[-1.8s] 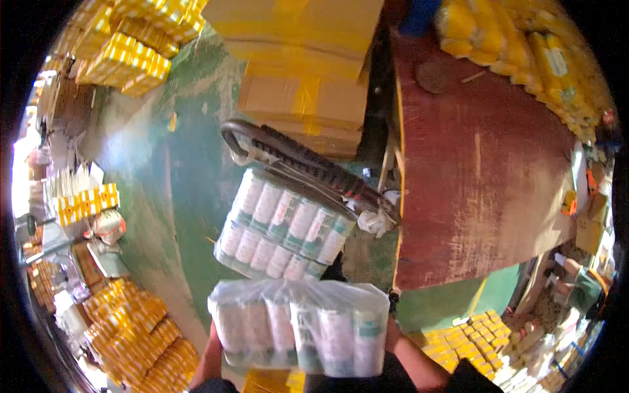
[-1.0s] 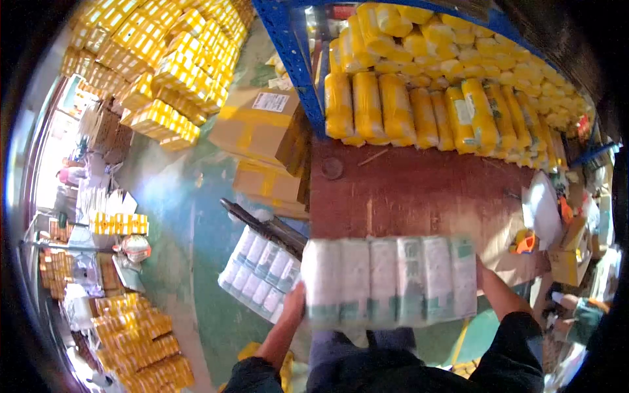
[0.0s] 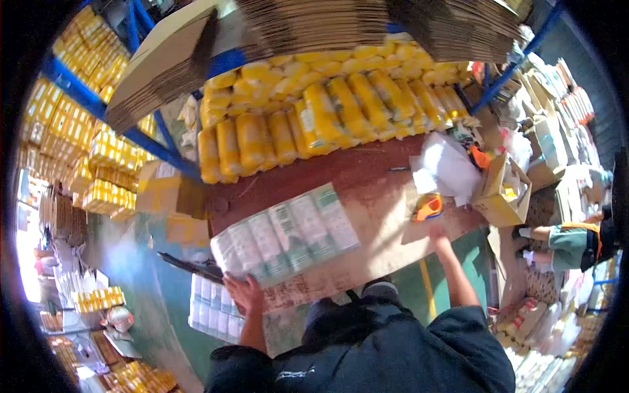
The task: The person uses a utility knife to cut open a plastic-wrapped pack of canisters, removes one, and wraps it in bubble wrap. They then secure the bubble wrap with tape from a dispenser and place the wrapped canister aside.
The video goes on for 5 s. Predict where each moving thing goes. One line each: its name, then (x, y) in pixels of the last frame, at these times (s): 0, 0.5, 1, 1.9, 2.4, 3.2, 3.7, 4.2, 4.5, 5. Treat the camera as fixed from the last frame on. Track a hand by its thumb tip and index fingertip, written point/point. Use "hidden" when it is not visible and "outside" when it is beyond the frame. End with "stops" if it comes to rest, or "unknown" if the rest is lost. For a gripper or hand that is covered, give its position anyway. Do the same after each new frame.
yellow and black utility knife: hidden hidden hidden (404, 221) (293, 243) (279, 237) (293, 268) (294, 265) (279, 230) (275, 231)
left hand: (247, 276)/(225, 273) (330, 244)/(327, 249) (352, 243)/(339, 240) (344, 266)/(336, 261) (293, 266)/(265, 256) (282, 279)/(264, 261) (274, 279)/(266, 264) (197, 325)/(195, 317) outside outside
right hand: (429, 229)/(430, 227) (457, 161)/(460, 160) (467, 158)/(468, 152) (400, 216)/(395, 211) (285, 241)/(291, 231) (269, 235)/(275, 227) (284, 266)/(290, 255) (287, 263)/(294, 255) (271, 229)/(279, 221) (264, 228)/(272, 228)

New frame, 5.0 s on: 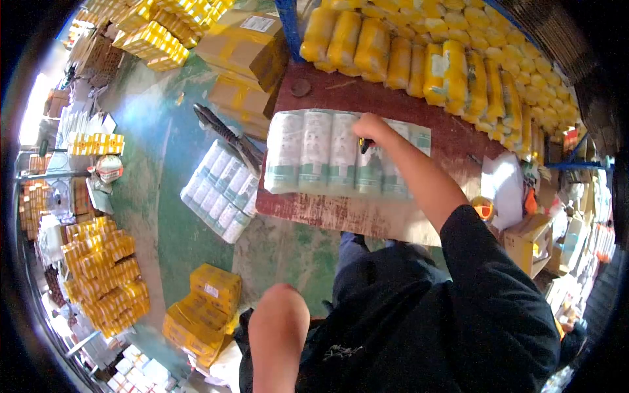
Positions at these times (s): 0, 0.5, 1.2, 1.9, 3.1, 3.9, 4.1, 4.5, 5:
yellow and black utility knife: (364, 140) (365, 149) (365, 179) (376, 211) (376, 181) (365, 139) (365, 136) (367, 140) (366, 155)
left hand: outside outside (344, 159)/(348, 152) (351, 154)/(358, 139) (344, 150)/(342, 128) (338, 148)/(334, 127) stops
right hand: (356, 131)/(361, 136) (358, 142)/(361, 144) (359, 176)/(361, 173) (372, 204)/(378, 202) (371, 186)/(374, 183) (359, 146)/(370, 140) (361, 143)/(371, 138) (361, 142)/(365, 144) (360, 153)/(364, 158)

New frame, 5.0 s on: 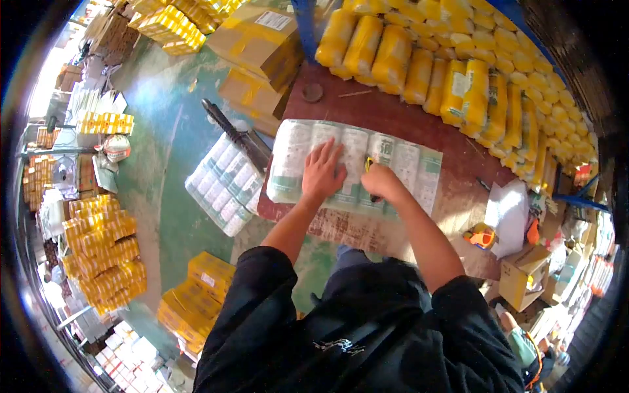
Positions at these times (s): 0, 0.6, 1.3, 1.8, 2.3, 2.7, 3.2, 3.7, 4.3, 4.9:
yellow and black utility knife: (371, 179) (362, 232) (365, 235) (350, 235) (347, 232) (330, 234) (383, 187) (371, 161) (356, 159) (421, 170)
left hand: (342, 167)/(340, 145) (342, 168)/(340, 146) (345, 203)/(352, 201) (340, 199)/(347, 198) (339, 199)/(348, 199) (323, 180)/(337, 177) (361, 148)/(347, 138) (356, 143)/(345, 147) (268, 133)/(260, 143) (378, 153)/(363, 141)
right hand: (366, 177)/(369, 181) (358, 238)/(363, 239) (362, 243)/(362, 240) (346, 236)/(346, 239) (342, 231)/(344, 235) (327, 239)/(330, 242) (378, 192)/(379, 196) (368, 161)/(373, 163) (352, 163)/(356, 163) (423, 180)/(425, 171)

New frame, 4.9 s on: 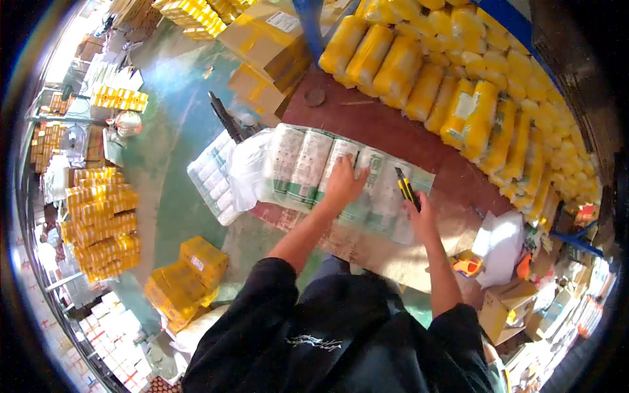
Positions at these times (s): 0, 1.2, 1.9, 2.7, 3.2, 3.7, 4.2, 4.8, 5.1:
yellow and black utility knife: (408, 191) (387, 143) (383, 253) (349, 244) (398, 280) (433, 292) (498, 280) (511, 264) (516, 257)
left hand: (363, 168)/(350, 155) (371, 162)/(369, 157) (360, 202)/(348, 207) (360, 204)/(349, 204) (378, 210)/(369, 212) (456, 239)/(448, 238) (449, 258)/(439, 255) (347, 291)/(341, 291) (337, 295)/(332, 292)
right hand: (407, 201)/(412, 192) (395, 147)/(391, 138) (383, 262)/(388, 246) (345, 255)/(358, 244) (392, 288)/(401, 277) (426, 299)/(431, 294) (492, 282)/(486, 284) (518, 256)/(521, 256) (514, 257)/(520, 255)

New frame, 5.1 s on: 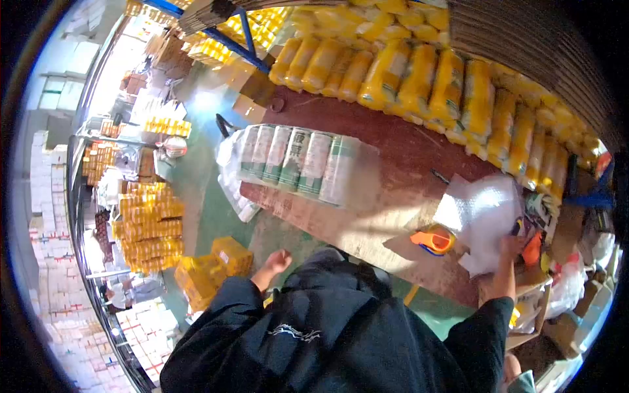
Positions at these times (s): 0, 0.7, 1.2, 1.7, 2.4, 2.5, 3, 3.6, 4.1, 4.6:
plastic-wrapped pack of canisters: (295, 164) (295, 164) (298, 164) (295, 135) stops
green and white canister: (277, 155) (277, 155) (278, 154) (277, 125) (280, 127) (280, 127) (270, 133) (207, 162) (342, 242) (358, 262)
clear bubble wrap bag: hidden hidden hidden hidden hidden hidden (465, 205) (481, 214) (497, 228) (431, 233)
left hand: (291, 259)/(290, 258) (261, 210)/(269, 214) (243, 169)/(257, 163) (246, 145)/(258, 141) (291, 109)/(284, 97) (291, 111)/(286, 100) (280, 122)/(267, 107) (177, 162)/(191, 148) (308, 218)/(346, 212) (338, 228)/(377, 238)
right hand: (514, 234)/(523, 231) (360, 214)/(353, 220) (340, 196)/(328, 189) (332, 166)/(323, 160) (354, 226)/(349, 224) (357, 230)/(351, 227) (390, 246)/(388, 244) (453, 206)/(458, 210) (481, 220)/(471, 232) (381, 240)/(390, 239)

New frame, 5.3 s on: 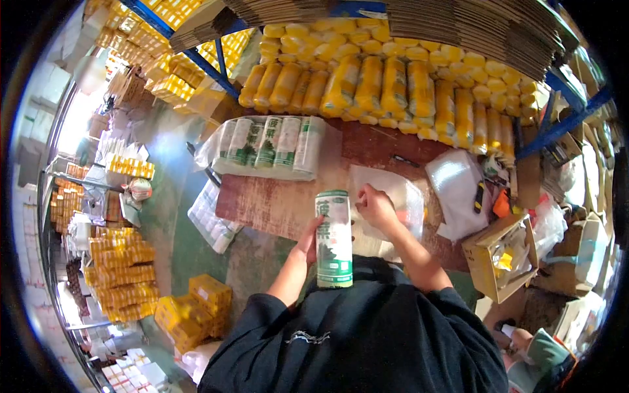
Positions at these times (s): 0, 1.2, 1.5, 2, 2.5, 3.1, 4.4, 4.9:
green and white canister: (334, 239) (340, 234) (340, 234) (324, 232) (333, 235) (334, 212) (355, 220) (352, 225)
clear bubble wrap bag: (389, 204) (367, 176) (360, 185) (320, 210) (336, 230) (331, 211) (354, 213) (354, 219)
left hand: (320, 213)/(348, 219) (341, 213)/(349, 218) (338, 219)/(345, 225) (308, 209)/(325, 208) (327, 222)/(341, 227) (352, 229)/(350, 228) (328, 213)/(335, 212) (336, 210)/(339, 205)
right hand: (357, 205)/(361, 196) (346, 224)/(346, 217) (358, 192)/(347, 198) (320, 236)/(320, 233) (352, 227)/(349, 235) (339, 221)/(341, 219) (371, 232)/(384, 224) (366, 237)/(373, 236)

